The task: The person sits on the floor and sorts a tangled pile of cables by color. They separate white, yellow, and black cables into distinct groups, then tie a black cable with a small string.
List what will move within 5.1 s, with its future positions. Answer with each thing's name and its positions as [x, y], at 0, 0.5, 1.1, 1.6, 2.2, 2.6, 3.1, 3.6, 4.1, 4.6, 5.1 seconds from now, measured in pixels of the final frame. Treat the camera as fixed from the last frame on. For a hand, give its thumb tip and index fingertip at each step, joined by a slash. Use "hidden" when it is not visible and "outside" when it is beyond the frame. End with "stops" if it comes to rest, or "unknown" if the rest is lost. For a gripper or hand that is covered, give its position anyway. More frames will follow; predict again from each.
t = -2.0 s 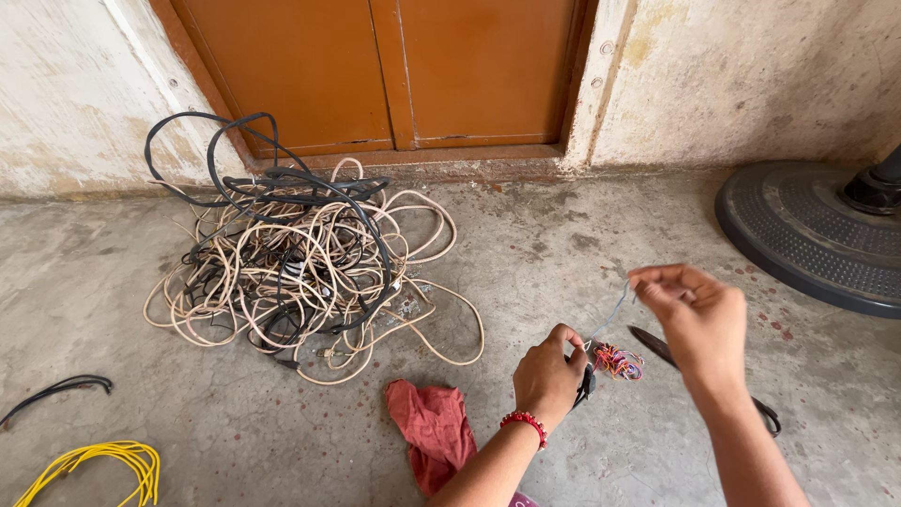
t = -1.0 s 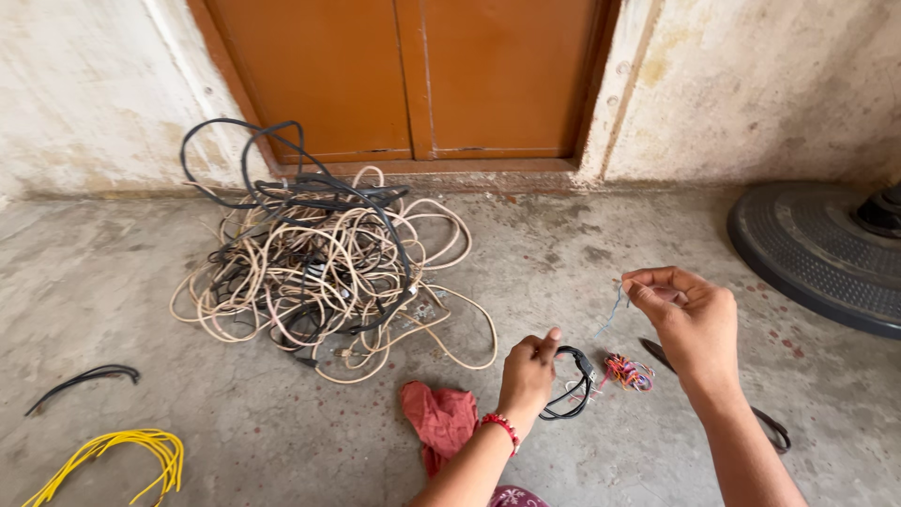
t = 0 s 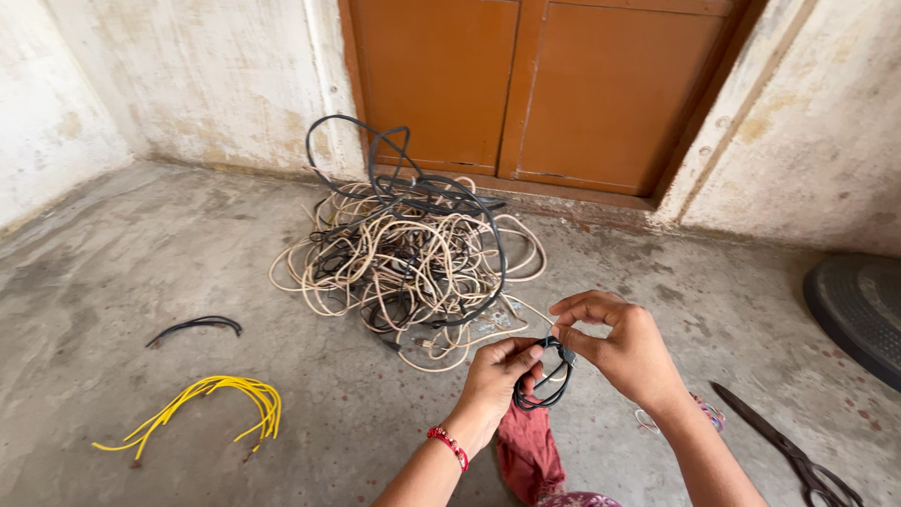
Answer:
small coiled black USB cable: [542, 375] [504, 392] [469, 385] [438, 379] [428, 378] [421, 365] [442, 371] [444, 371] [437, 374] [421, 381] [417, 383]
short blue string: [549, 342] [500, 360] [469, 378] [434, 353] [421, 358] [424, 358] [436, 363] [442, 372] [426, 365] [412, 361] [407, 360]
left hand: [539, 350]/[546, 351] [498, 386]/[487, 387] [460, 394]/[454, 374] [418, 351]/[422, 348] [419, 344]/[428, 357] [416, 349]/[420, 352] [437, 376]/[432, 377] [441, 389]/[435, 367] [425, 364]/[427, 357] [407, 348]/[418, 358] [399, 351]/[404, 365]
right hand: [562, 335]/[561, 328] [508, 333]/[509, 320] [472, 365]/[461, 356] [458, 341]/[453, 327] [424, 370]/[423, 353] [434, 373]/[432, 362] [444, 355]/[438, 340] [440, 356]/[440, 352] [440, 340]/[440, 325] [420, 377]/[417, 359] [415, 369]/[411, 368]

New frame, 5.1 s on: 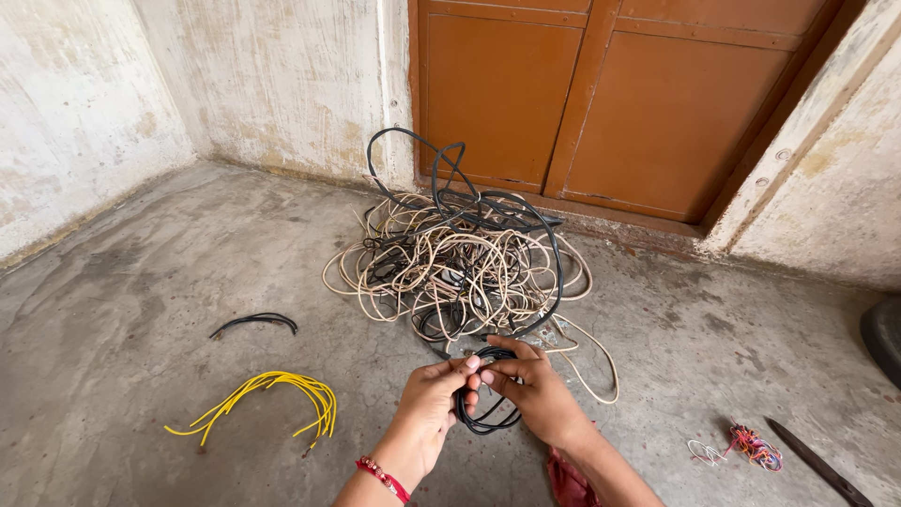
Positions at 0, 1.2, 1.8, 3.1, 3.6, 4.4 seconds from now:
small coiled black USB cable: [489, 393] [444, 423] [416, 458] [459, 461] [468, 456] [457, 452]
short blue string: [479, 369] [447, 393] [426, 426] [465, 435] [475, 432] [466, 429]
left hand: [474, 359]/[477, 374] [439, 402]/[436, 391] [422, 417]/[419, 430] [463, 429]/[458, 440] [471, 436]/[469, 438] [467, 433]/[463, 433]
right hand: [486, 378]/[479, 377] [461, 397]/[452, 400] [430, 424]/[425, 432] [476, 437]/[474, 429] [487, 428]/[483, 412] [477, 443]/[473, 431]

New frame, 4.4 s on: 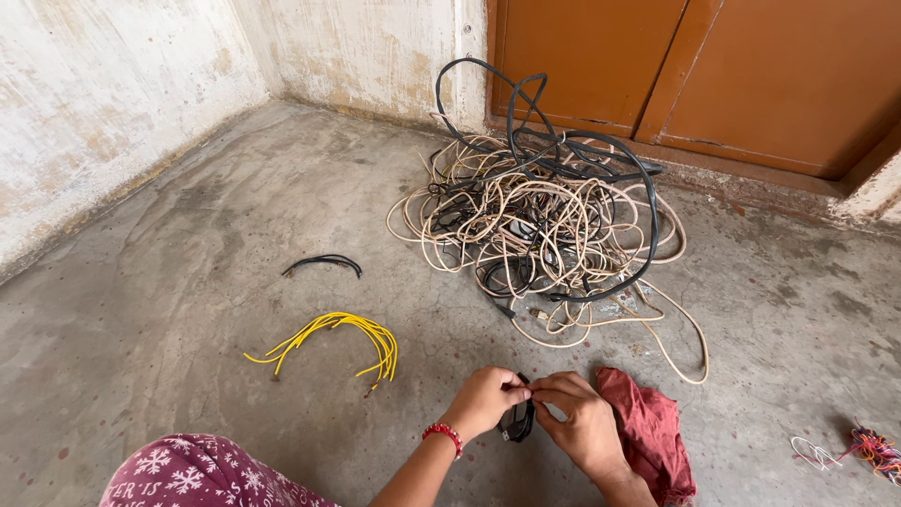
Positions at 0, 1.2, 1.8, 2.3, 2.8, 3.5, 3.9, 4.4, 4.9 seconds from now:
small coiled black USB cable: [517, 413] [522, 410] [522, 403] [522, 400] [523, 389] [531, 397] [517, 409] stops
left hand: [528, 394]/[523, 393] [524, 381]/[524, 389] [519, 388]/[517, 395] [512, 391]/[507, 391] [522, 375]/[525, 385] [523, 387]/[519, 392] [513, 387]/[513, 392] [518, 397]/[516, 399] [519, 376]/[517, 388]
right hand: [539, 407]/[536, 394] [540, 395]/[545, 385] [545, 391]/[546, 385] [547, 390]/[553, 386] [532, 405]/[533, 399] [523, 412]/[521, 399] [528, 407]/[526, 393] [528, 406]/[523, 389] [531, 401]/[535, 389]

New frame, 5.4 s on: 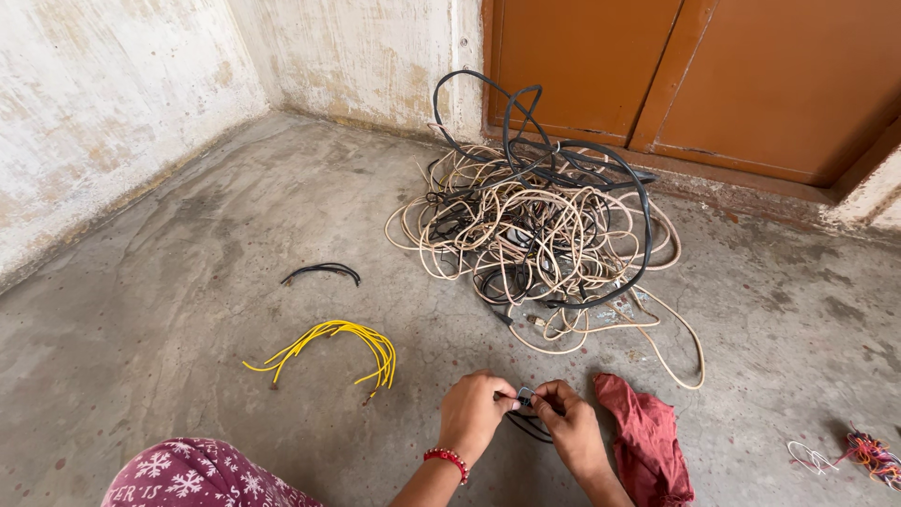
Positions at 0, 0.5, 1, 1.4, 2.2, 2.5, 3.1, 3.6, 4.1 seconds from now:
left hand: [516, 403]/[512, 398] [520, 400]/[516, 397] [516, 399]/[515, 401] [507, 401]/[513, 402] [520, 404]/[523, 406] [532, 406]/[529, 405] [524, 393]/[523, 398] stops
right hand: [537, 400]/[537, 397] [556, 397]/[549, 399] [545, 398]/[543, 375] [557, 395]/[550, 385] [539, 401]/[541, 395] [544, 396]/[548, 381] [534, 405]/[550, 390] [535, 410]/[536, 395] [537, 413]/[537, 397]

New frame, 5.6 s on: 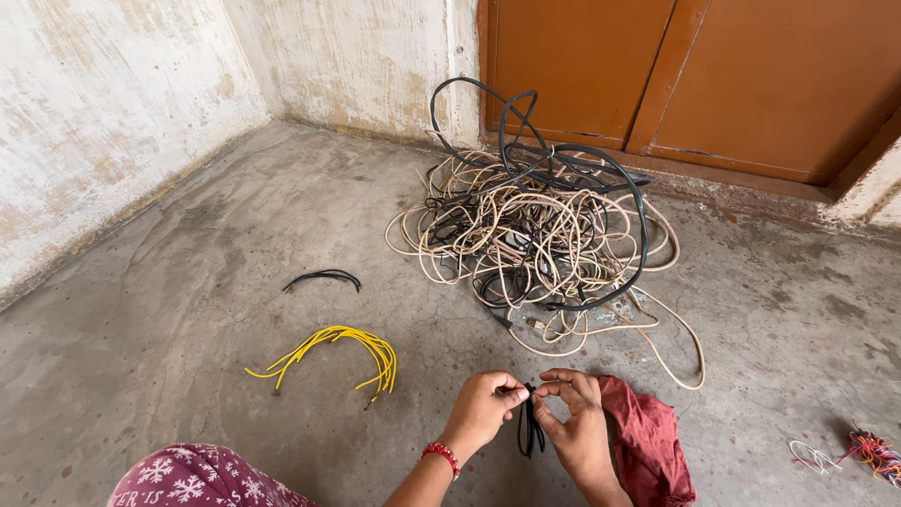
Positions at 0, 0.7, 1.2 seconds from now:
small coiled black USB cable: [531, 421] [509, 394] [486, 401]
short blue string: [532, 392] [518, 384] [484, 371]
left hand: [526, 392]/[523, 396] [508, 371]/[511, 378] [470, 361]/[482, 365]
right hand: [535, 404]/[539, 393] [537, 398]/[539, 377] [508, 401]/[507, 376]

